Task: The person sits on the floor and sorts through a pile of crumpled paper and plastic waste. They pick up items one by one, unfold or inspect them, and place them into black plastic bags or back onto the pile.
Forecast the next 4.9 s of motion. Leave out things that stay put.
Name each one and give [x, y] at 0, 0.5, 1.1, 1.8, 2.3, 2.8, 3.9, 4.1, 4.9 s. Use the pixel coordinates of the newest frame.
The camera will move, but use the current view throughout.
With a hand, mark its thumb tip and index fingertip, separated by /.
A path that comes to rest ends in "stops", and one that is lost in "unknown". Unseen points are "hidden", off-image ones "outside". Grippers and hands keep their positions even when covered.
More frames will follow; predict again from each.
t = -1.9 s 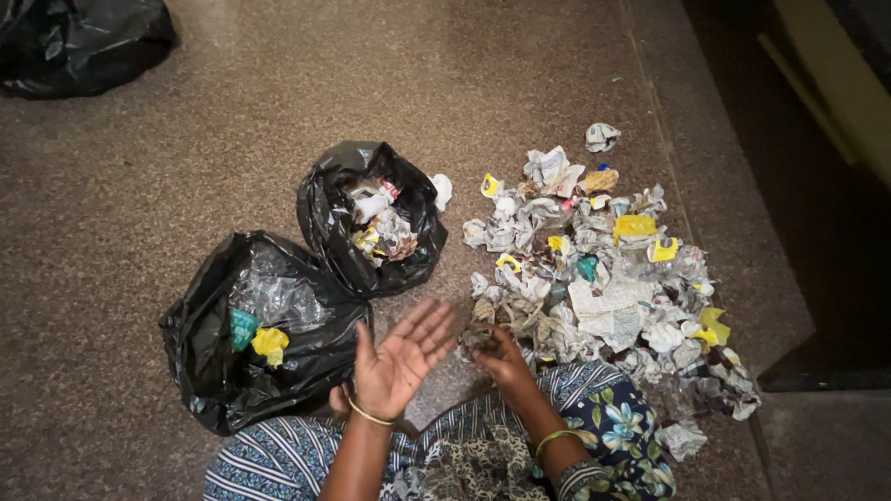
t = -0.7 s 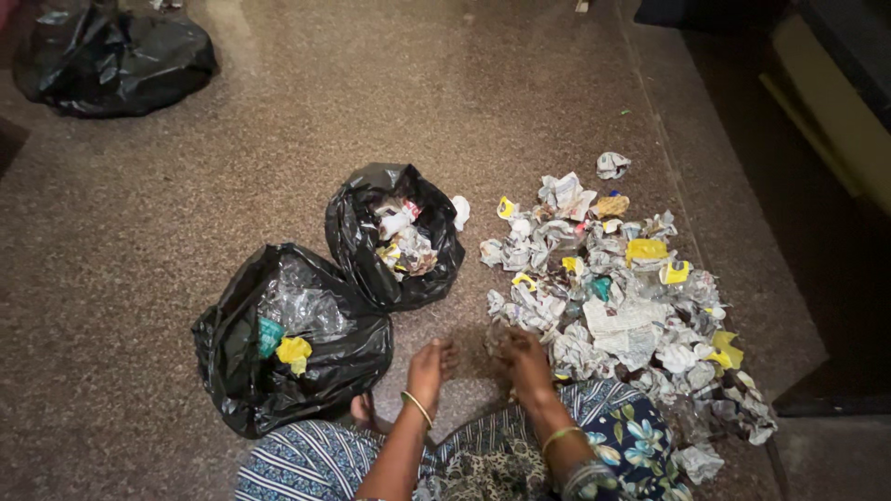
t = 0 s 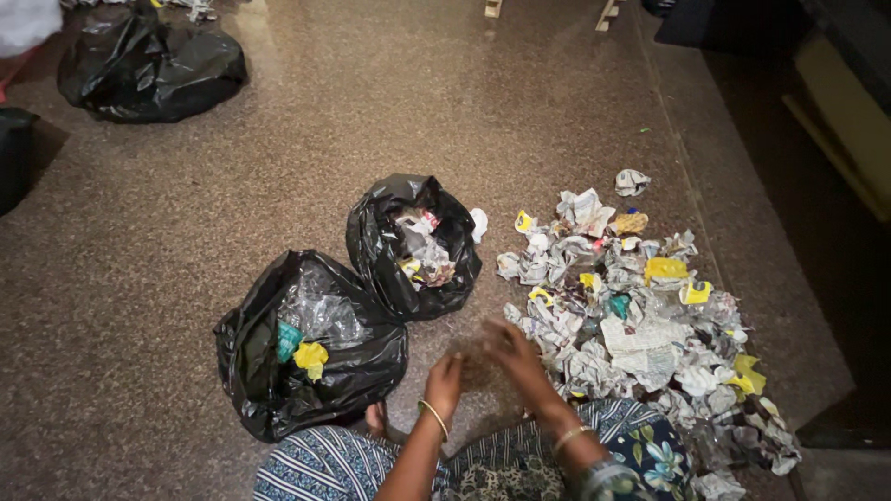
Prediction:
small yellow and white wrapper: [696, 292] [696, 292] [696, 292] [696, 292] [696, 292] [696, 292] hidden hidden [675, 268]
left hand: [460, 354]/[467, 355] [453, 359]/[463, 361] [454, 366]/[460, 368] [457, 369]/[462, 368] [458, 369]/[463, 368] [457, 367]/[462, 366] [457, 372]/[462, 372] stops
right hand: [484, 344]/[485, 318] [549, 387]/[537, 352] [539, 387]/[526, 365] [549, 370]/[547, 351] [557, 364]/[558, 342] [562, 353]/[571, 326] [674, 293]/[686, 269] [672, 295]/[682, 272] [681, 277]/[682, 251]

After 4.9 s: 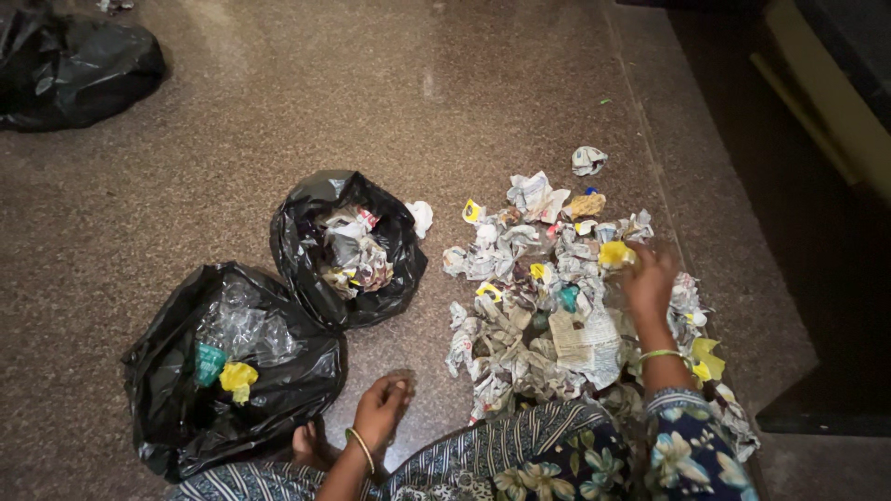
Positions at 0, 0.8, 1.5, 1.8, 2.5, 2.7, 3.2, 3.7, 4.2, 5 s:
small yellow and white wrapper: [622, 259] [425, 390] [414, 382] [411, 380] [418, 388] [420, 388] [417, 387] [420, 390] [422, 393] [432, 393]
left hand: [403, 384]/[410, 380] [433, 417]/[422, 367] [426, 392]/[414, 370] [422, 387]/[413, 380] [421, 389]/[416, 389] [422, 389]/[418, 387] [423, 384]/[412, 375] [418, 388]/[417, 375] [418, 387]/[418, 378] [427, 410]/[433, 376]
right hand: [630, 267]/[629, 240] [437, 391]/[438, 370] [431, 391]/[425, 374] [431, 390]/[428, 368] [424, 402]/[422, 372] [427, 402]/[429, 373] [422, 403]/[428, 375] [427, 400]/[433, 367] [428, 394]/[427, 377] [440, 388]/[444, 375]

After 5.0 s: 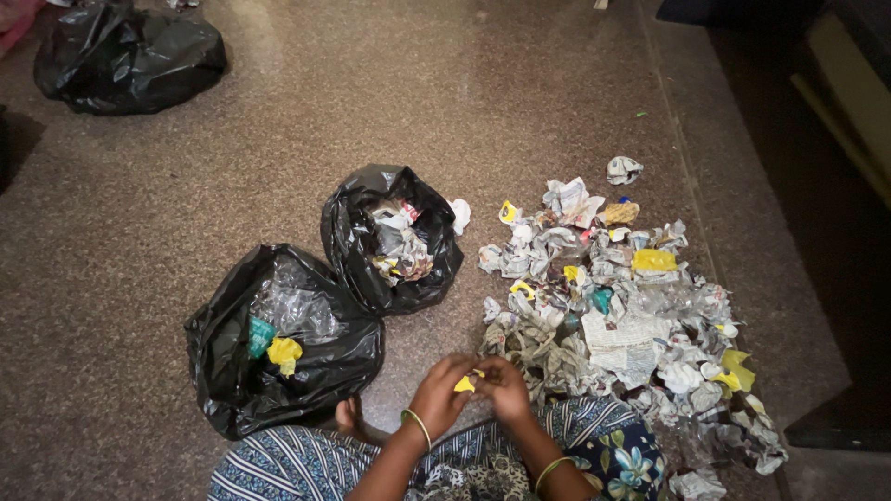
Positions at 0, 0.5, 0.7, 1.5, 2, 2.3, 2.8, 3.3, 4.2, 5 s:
small yellow and white wrapper: [468, 381] [467, 383] [465, 383] [461, 378] [462, 376] [471, 356] [439, 246] [426, 221] stops
white tissue paper: [459, 216] [459, 216] [459, 216] [459, 216] [459, 216] [459, 216] [459, 216] [459, 216] [464, 210] [486, 242]
left hand: [466, 395]/[474, 362] [463, 390]/[467, 370] [462, 390]/[463, 372] [457, 382]/[452, 374] [465, 378]/[454, 368] [456, 367]/[440, 338] [450, 356]/[440, 334] [452, 361]/[441, 332] [459, 359]/[450, 336] [455, 359]/[447, 336]
right hand: [474, 379]/[478, 366] [470, 383]/[473, 373] [470, 383]/[471, 372] [466, 383]/[465, 370] [474, 380]/[471, 367] [476, 359]/[480, 346] [437, 250]/[432, 230] [464, 218]/[462, 195] [465, 242]/[463, 226] [495, 287]/[494, 265]

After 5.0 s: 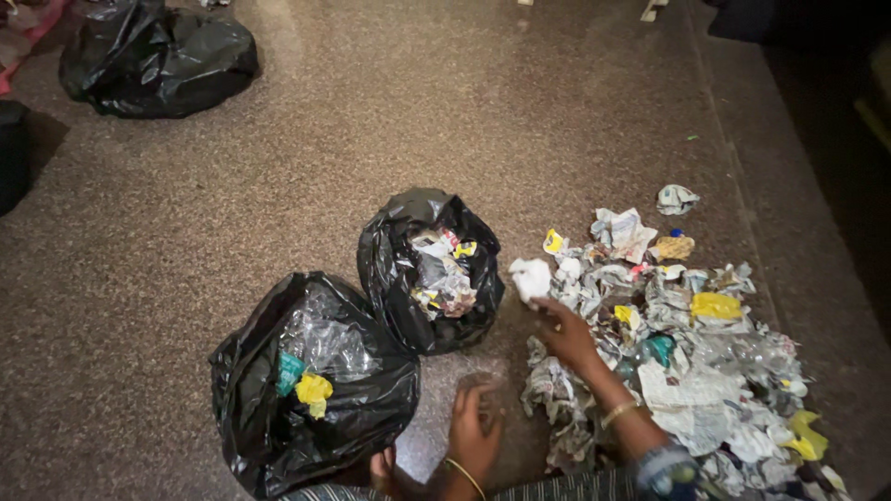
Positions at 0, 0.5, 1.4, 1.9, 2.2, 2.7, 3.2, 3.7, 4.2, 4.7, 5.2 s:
white tissue paper: [530, 280] [509, 382] [523, 413] [519, 406] [516, 399] [508, 388] [504, 397] [510, 410] [504, 412] [521, 442] [515, 429]
left hand: [500, 413]/[491, 387] [504, 418]/[485, 385] [511, 430]/[503, 402] [491, 413]/[482, 390] [477, 406]/[469, 389] [452, 394]/[446, 389] [441, 390]/[438, 387] [449, 394]/[444, 385] [444, 396]/[438, 384] [464, 402]/[460, 387] [466, 400]/[454, 384]
right hand: [540, 330]/[538, 305] [526, 442]/[521, 411] [520, 427]/[534, 395] [549, 406]/[550, 390] [556, 403]/[555, 391] [561, 401]/[564, 396] [559, 401]/[559, 400] [580, 397]/[584, 388] [629, 394]/[635, 389] [546, 411]/[547, 384] [525, 425]/[521, 415]

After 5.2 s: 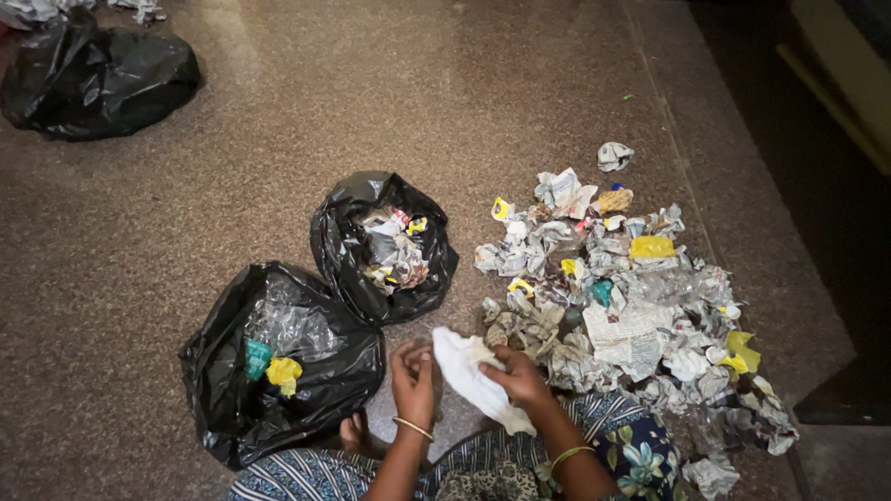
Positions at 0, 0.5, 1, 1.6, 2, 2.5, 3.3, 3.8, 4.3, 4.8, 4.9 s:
white tissue paper: [475, 376] [487, 352] [465, 360] [470, 363] [469, 368] [469, 368] [466, 370] [492, 355] [514, 357] [522, 351] [523, 350]
left hand: [426, 356]/[414, 343] [466, 373]/[466, 357] [461, 364]/[455, 365] [430, 362]/[431, 352] [427, 363]/[422, 348] [412, 356]/[412, 342] [421, 349]/[415, 346] [483, 392]/[462, 349] [468, 386]/[456, 354] [441, 363]/[440, 360] [436, 358]/[434, 357]
right hand: [483, 370]/[481, 364] [497, 350]/[496, 346] [489, 354]/[487, 344] [520, 339]/[518, 333] [529, 334]/[525, 331] [538, 332]/[536, 334] [498, 349]/[503, 336] [531, 331]/[527, 326] [564, 329]/[564, 321] [605, 319]/[606, 314] [606, 324]/[606, 317]

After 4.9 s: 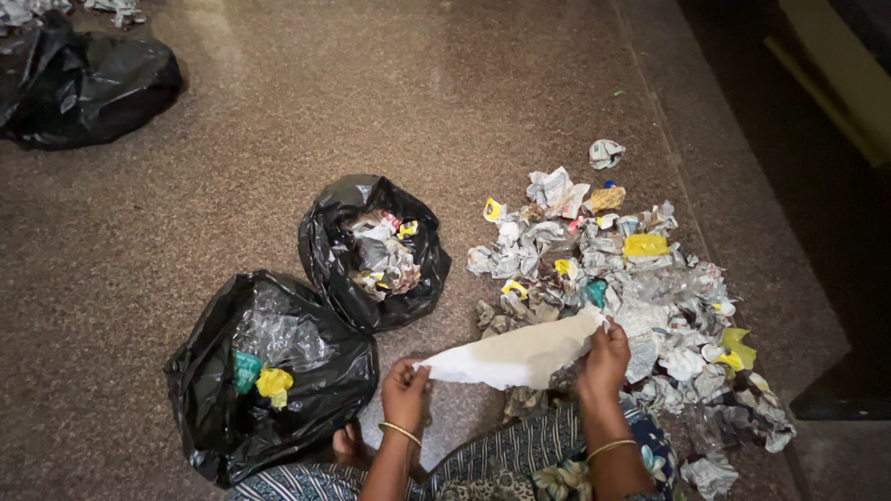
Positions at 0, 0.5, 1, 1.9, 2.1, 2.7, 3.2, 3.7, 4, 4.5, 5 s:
white tissue paper: [515, 355] [524, 338] [466, 367] [450, 373] [450, 373] [441, 388] [439, 386] [452, 374] [464, 379] [454, 381] [451, 387]
left hand: [428, 365]/[426, 364] [412, 359]/[416, 358] [473, 387]/[427, 334] [441, 373]/[437, 353] [440, 373]/[438, 353] [429, 382]/[437, 370] [438, 380]/[441, 363] [459, 392]/[434, 340] [462, 393]/[451, 347] [448, 385]/[441, 355] [442, 391]/[448, 369]
right hand: [598, 325]/[598, 318] [573, 336]/[574, 316] [493, 373]/[483, 373] [480, 354]/[477, 333] [468, 367]/[464, 339] [452, 404]/[434, 362] [459, 399]/[442, 375] [473, 384]/[457, 367] [477, 387]/[462, 369] [475, 400]/[455, 371] [464, 401]/[460, 394]

